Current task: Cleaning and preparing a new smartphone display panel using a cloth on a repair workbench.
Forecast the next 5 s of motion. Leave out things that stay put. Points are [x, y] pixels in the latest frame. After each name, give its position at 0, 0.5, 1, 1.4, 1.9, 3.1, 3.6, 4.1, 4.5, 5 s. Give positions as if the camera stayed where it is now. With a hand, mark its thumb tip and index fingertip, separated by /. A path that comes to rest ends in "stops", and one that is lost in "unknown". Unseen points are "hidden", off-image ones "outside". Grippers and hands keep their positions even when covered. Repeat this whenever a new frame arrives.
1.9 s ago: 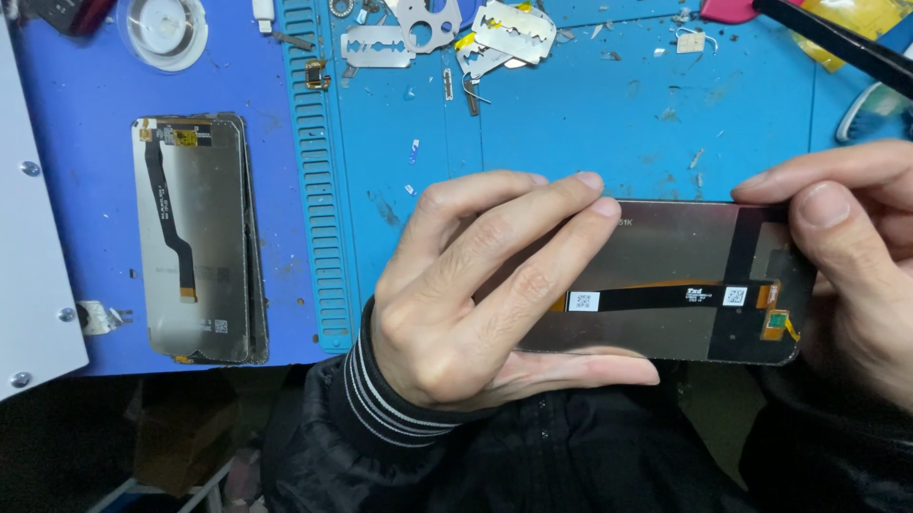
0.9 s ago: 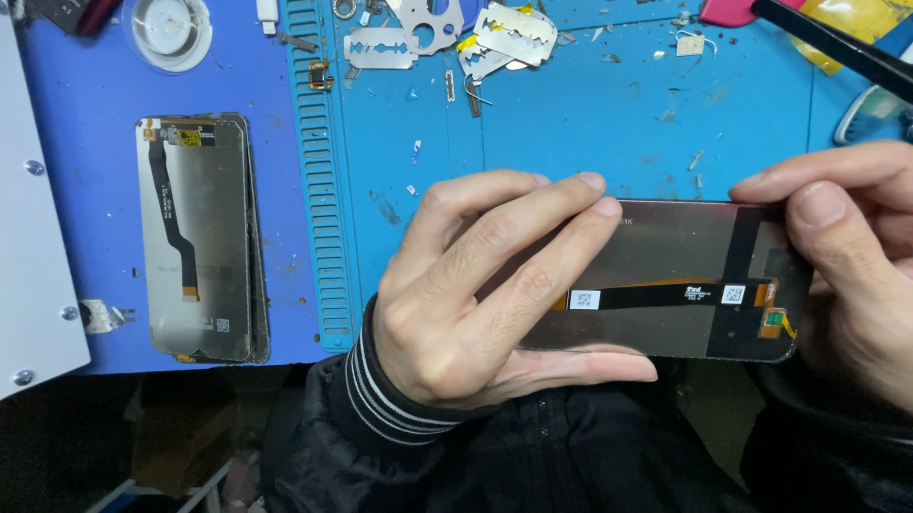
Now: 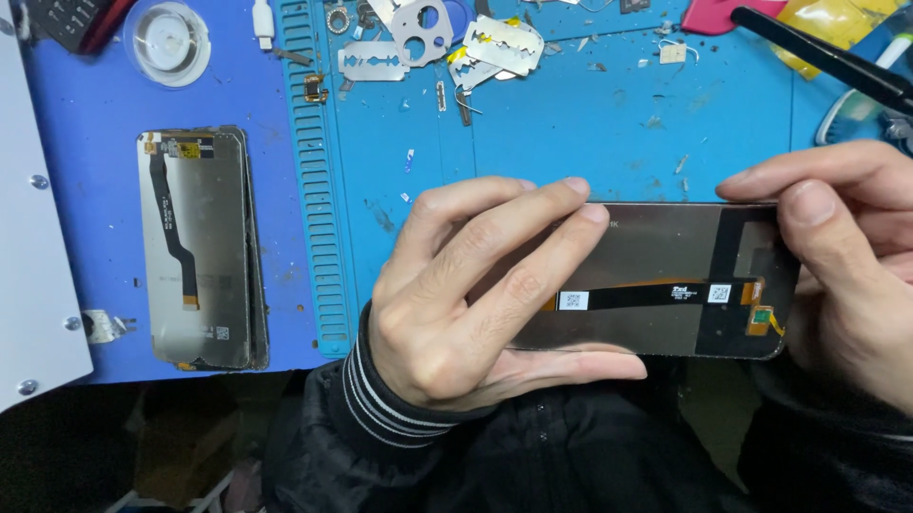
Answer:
new phone display panel with straight flex cable and QR stickers: [622, 279] [625, 279] [624, 279] [624, 279] [626, 282] [608, 333] [554, 396] stops
left hand: [651, 364]/[596, 217] [657, 369]/[593, 215] [656, 369]/[594, 218] [652, 364]/[597, 220] [651, 371]/[594, 224] [608, 378]/[588, 238] [515, 437]/[439, 301] [432, 367]/[437, 363] [517, 334]/[514, 327] [520, 343]/[508, 336]
right hand: [799, 182]/[745, 183] [828, 167]/[758, 172] [829, 167]/[764, 175] [831, 170]/[763, 174] [889, 152]/[776, 159] outside unknown

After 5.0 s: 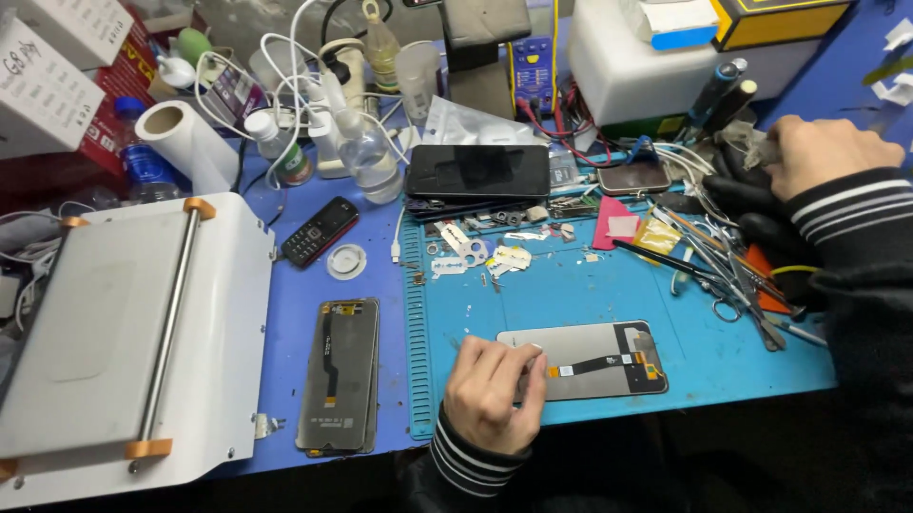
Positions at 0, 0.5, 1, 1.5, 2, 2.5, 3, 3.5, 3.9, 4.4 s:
grey cleaning cloth: [750, 143] [689, 230] [560, 414] [576, 414] [516, 438] [509, 477] [519, 446] [524, 403] [441, 455] outside
clear plastic spray bottle: [367, 151] [367, 151] [367, 151] [367, 151] [367, 151] [367, 151] [367, 151] [367, 151] [367, 151] [336, 147]
left hand: [541, 355]/[535, 354] [543, 367]/[527, 334] [567, 405]/[552, 398] [563, 434]/[519, 349] [564, 498]/[512, 450] [548, 502]/outside [562, 469]/[529, 429] [518, 410]/[523, 373] [458, 415]/[467, 446] [335, 452]/[358, 504]

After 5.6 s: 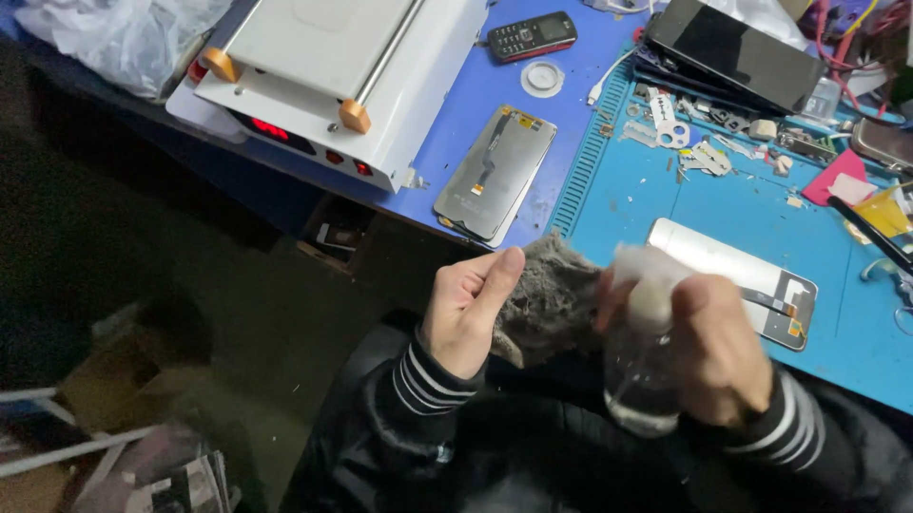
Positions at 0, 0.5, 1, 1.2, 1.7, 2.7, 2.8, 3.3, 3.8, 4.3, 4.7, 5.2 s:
grey cleaning cloth: [549, 302] [544, 317] [600, 306] [671, 329] [706, 408] [763, 429] [767, 420] [851, 402] [840, 407] [853, 387] [776, 332] [740, 315]
clear plastic spray bottle: [643, 356] [646, 172] [648, 5] hidden hidden hidden hidden hidden hidden hidden hidden hidden
left hand: [517, 252]/[481, 304] [508, 273]/[476, 322] [577, 277]/[590, 297] [656, 306]/[658, 322] [722, 360]/[706, 355] [740, 424]/[716, 425] [751, 432]/[714, 431] [706, 365]/[654, 358] [725, 331]/[716, 334] [744, 317]/[745, 320] [742, 326]/[738, 323] [735, 321]/[738, 322]

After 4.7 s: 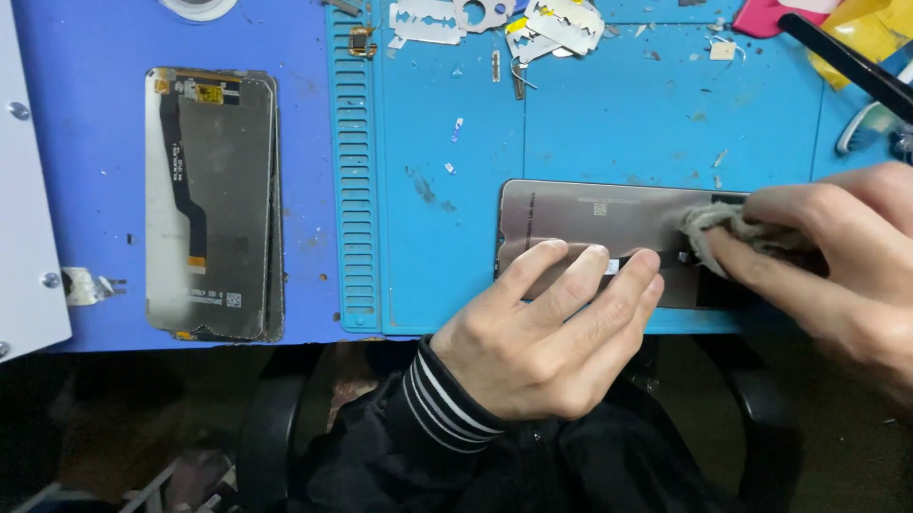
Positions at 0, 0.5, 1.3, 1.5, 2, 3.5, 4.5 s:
grey cleaning cloth: [725, 235] [666, 225] [631, 210] [613, 213] [665, 216] [553, 205] [590, 205]
left hand: [655, 300]/[652, 280] [638, 309]/[652, 278] [647, 306]/[648, 293] [646, 325]/[651, 301] [653, 310]/[646, 306] [668, 314]/[678, 272] [666, 317]/[678, 292]
right hand: [759, 264]/[708, 218] [708, 270]/[658, 219] [698, 222]/[627, 201] [692, 241]/[615, 202] [708, 218]/[647, 211] [634, 243]/[572, 203] [638, 233]/[580, 200]

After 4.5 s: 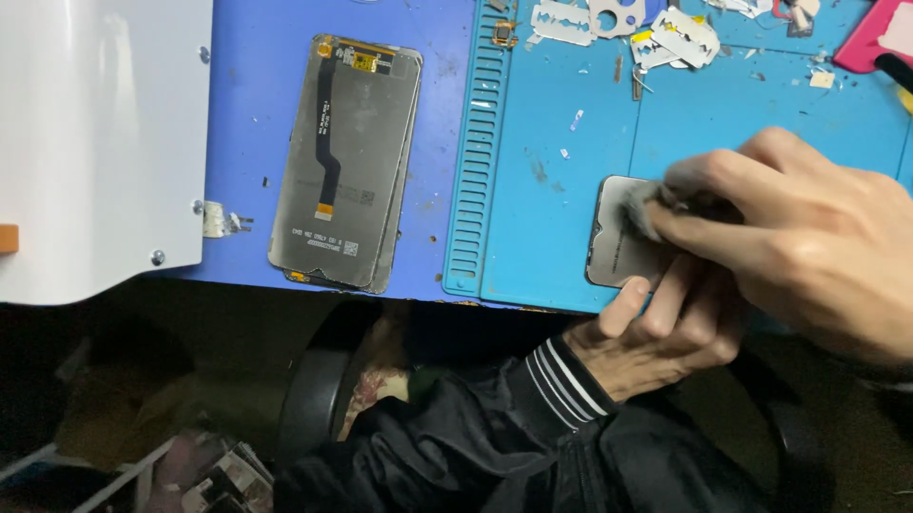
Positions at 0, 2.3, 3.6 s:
grey cleaning cloth: [656, 211] [630, 265] [619, 258]
left hand: [719, 315]/[734, 291] [738, 318]/[752, 296] [727, 322]/[755, 293]

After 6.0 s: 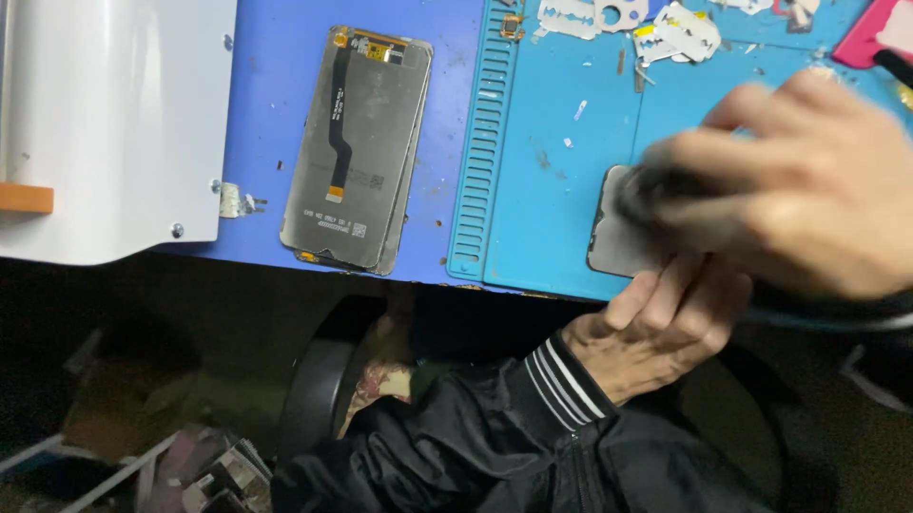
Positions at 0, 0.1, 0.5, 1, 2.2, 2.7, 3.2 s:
grey cleaning cloth: [653, 194] [625, 262] [641, 233] [643, 217] [664, 245] [665, 253] [669, 265]
left hand: [722, 323]/[745, 279] [729, 327]/[752, 282] [705, 310]/[737, 286] [717, 319]/[745, 290] [702, 314]/[723, 291] [702, 313]/[711, 284] [721, 324]/[743, 294]
right hand: [668, 219]/[645, 194] [686, 221]/[650, 203] [683, 290]/[634, 255] [670, 252]/[626, 225] [671, 288]/[623, 282] [662, 286]/[618, 282] [663, 291]/[622, 282]

